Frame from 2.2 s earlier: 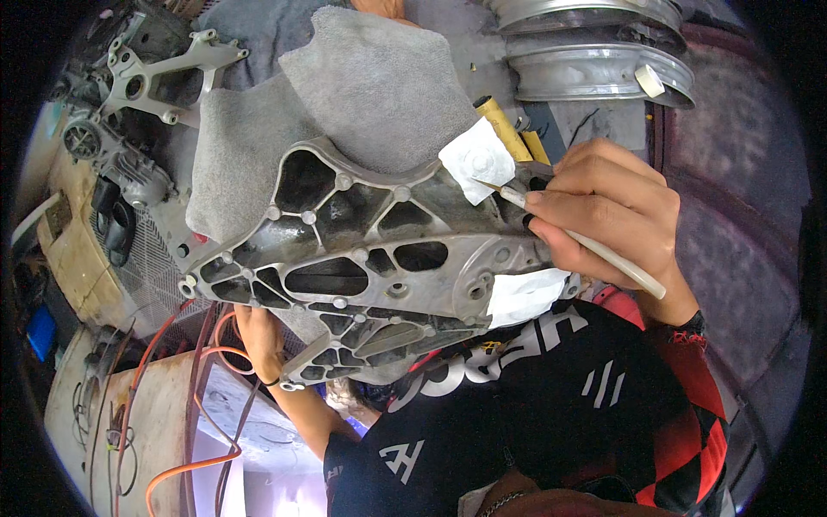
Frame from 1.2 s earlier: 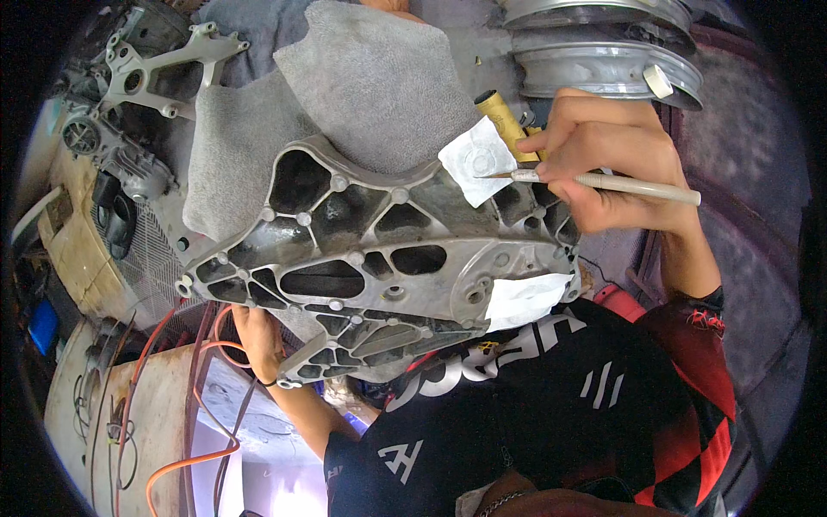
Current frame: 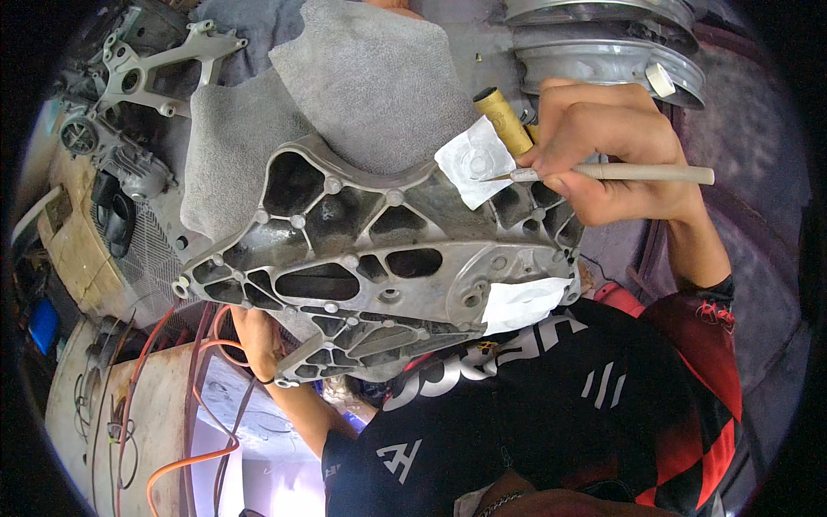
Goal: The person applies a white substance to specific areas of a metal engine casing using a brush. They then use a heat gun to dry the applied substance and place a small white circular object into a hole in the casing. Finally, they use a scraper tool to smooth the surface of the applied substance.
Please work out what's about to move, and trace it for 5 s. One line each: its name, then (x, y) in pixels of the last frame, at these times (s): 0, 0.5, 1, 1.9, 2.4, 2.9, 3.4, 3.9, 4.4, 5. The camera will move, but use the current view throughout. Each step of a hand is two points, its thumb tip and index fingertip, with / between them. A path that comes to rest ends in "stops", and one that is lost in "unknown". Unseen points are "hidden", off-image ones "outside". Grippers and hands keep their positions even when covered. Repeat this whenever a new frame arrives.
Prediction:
white-handled craft knife: (594, 171) (595, 174) (592, 131) (672, 132) (668, 181) (663, 173) (595, 170) (595, 169) (587, 174) (593, 170)
piece of white masking tape: (474, 163) (474, 163) (474, 163) (462, 170) (486, 184) (266, 311) (145, 397) hidden hidden hidden
left hand: (259, 285)/(256, 269) (258, 285)/(256, 268) (257, 288)/(252, 270) (442, 146)/(429, 113) (440, 221)/(466, 194) (437, 300)/(378, 294) (147, 373)/(147, 386) (173, 344)/(153, 322) (183, 331)/(163, 308) (185, 332)/(165, 308)
right hand: (554, 186)/(554, 169) (551, 186)/(564, 169) (553, 158)/(566, 141) (676, 164)/(655, 117) (670, 200)/(654, 162) (671, 182)/(643, 152) (551, 180)/(548, 163) (537, 187)/(545, 172) (529, 187)/(543, 178) (534, 185)/(555, 176)

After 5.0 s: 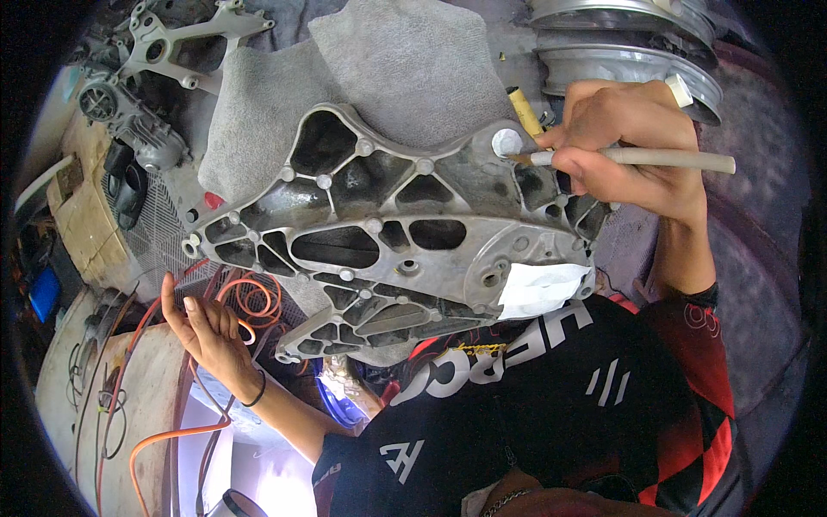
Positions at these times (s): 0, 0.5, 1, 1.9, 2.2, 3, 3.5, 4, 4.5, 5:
white-handled craft knife: (616, 155) (606, 124) (607, 98) (613, 135) (616, 138) (618, 171) (644, 138) (619, 100) (611, 84) (604, 79)
right hand: (559, 165)/(579, 160) (551, 142)/(558, 139) (557, 101)/(575, 113) (567, 147)/(560, 125) (571, 145)/(565, 126) (567, 159)/(576, 145) (598, 152)/(597, 131) (563, 133)/(563, 120) (558, 121)/(555, 117) (554, 119)/(554, 120)

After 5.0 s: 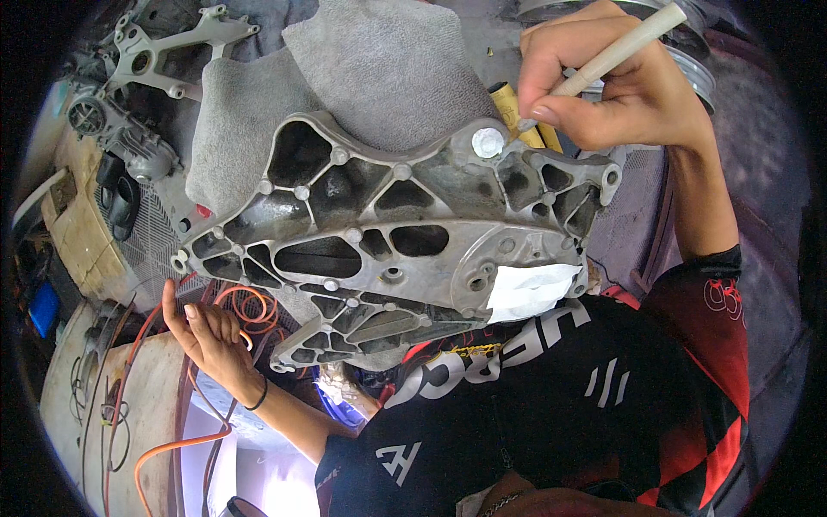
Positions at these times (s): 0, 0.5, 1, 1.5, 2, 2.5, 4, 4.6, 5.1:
right hand: (540, 116)/(540, 116) (542, 114)/(536, 111) (540, 113)/(532, 111) (543, 105)/(533, 108) (541, 104)/(526, 105) (543, 107)/(529, 107) (539, 100)/(533, 107) (565, 82)/(545, 89) (543, 116)/(520, 102)

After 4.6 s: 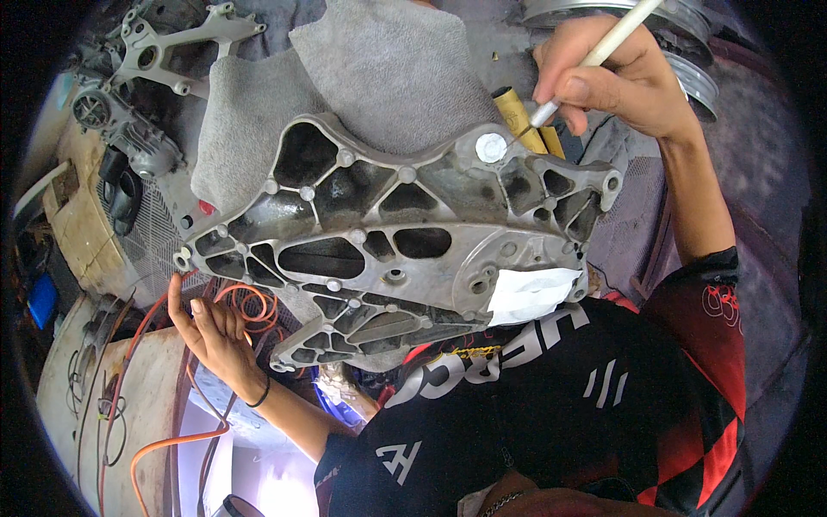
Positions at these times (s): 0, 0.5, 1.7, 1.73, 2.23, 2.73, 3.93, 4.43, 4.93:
white-handled craft knife: (588, 65) (594, 87) (489, 88) (483, 83) (473, 88) stops
piece of white masking tape: hidden (192, 313) hidden hidden hidden hidden hidden (407, 228) hidden
left hand: (193, 301)/(177, 276) (194, 300)/(177, 277) (244, 286)/(229, 268) (246, 287)/(228, 270) (224, 276)/(222, 273) (224, 265)/(227, 273) (175, 364)/(154, 339) (505, 257)/(480, 169) (167, 270)/(130, 217)
right hand: (569, 90)/(549, 96) (546, 123)/(524, 109) (499, 105)/(489, 105) (495, 105)/(485, 105) (530, 224)/(533, 225) (492, 226)/(499, 221) (525, 216)/(530, 213) (523, 224)/(526, 220) (611, 245)/(610, 236)

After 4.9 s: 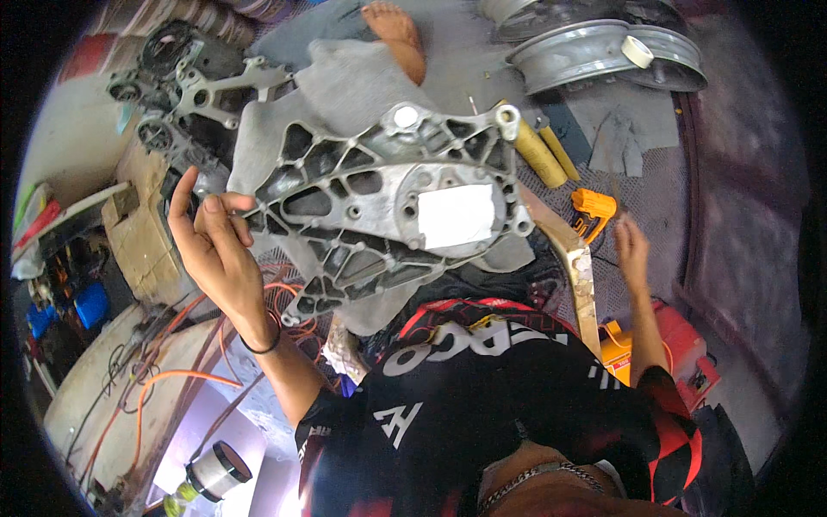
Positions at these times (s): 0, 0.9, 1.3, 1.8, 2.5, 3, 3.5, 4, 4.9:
long flat metal file: hidden (497, 209) (505, 218) (494, 229) (497, 207) (504, 229) (558, 228) (515, 225) (528, 214)
left hand: (212, 195)/(196, 171) (239, 269)/(260, 268) (240, 275)/(262, 275) (236, 274)/(259, 282) (228, 285)/(254, 295) (224, 282)/(249, 294) (216, 278)/(239, 290) (215, 273)/(237, 289) (206, 277)/(227, 295)
right hand: (619, 226)/(619, 219) (556, 203)/(571, 165) (553, 208)/(563, 164) (539, 215)/(545, 172) (539, 196)/(557, 150) (533, 233)/(540, 189) (582, 239)/(600, 208) (554, 224)/(569, 196) (563, 208)/(581, 175)

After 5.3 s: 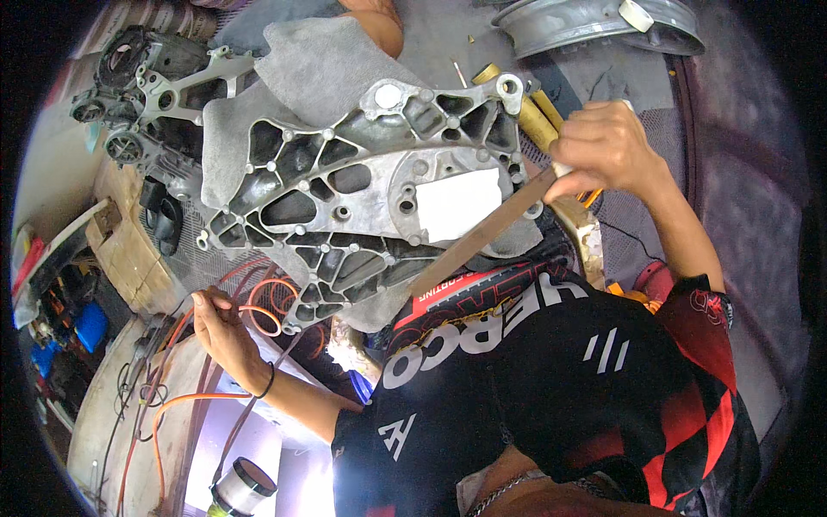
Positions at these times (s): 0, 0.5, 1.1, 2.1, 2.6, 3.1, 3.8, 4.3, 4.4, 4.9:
long flat metal file: (527, 196) (548, 140) (554, 133) (537, 154) (545, 133) (530, 200) (537, 215) (553, 191) (536, 205) (518, 170)
left hand: (194, 294)/(219, 311) (190, 301)/(219, 318) (194, 297)/(220, 314) (192, 296)/(220, 315) (189, 293)/(217, 316) (195, 292)/(222, 313) (203, 274)/(229, 295) (200, 278)/(227, 300) (200, 283)/(227, 305) (199, 293)/(226, 313)
right hand: (565, 188)/(578, 153) (582, 148)/(603, 116) (591, 137)/(609, 105) (579, 143)/(600, 110) (587, 141)/(607, 115) (572, 193)/(590, 158) (574, 223)/(598, 190) (596, 205)/(619, 164) (573, 213)/(592, 172) (548, 185)/(573, 137)

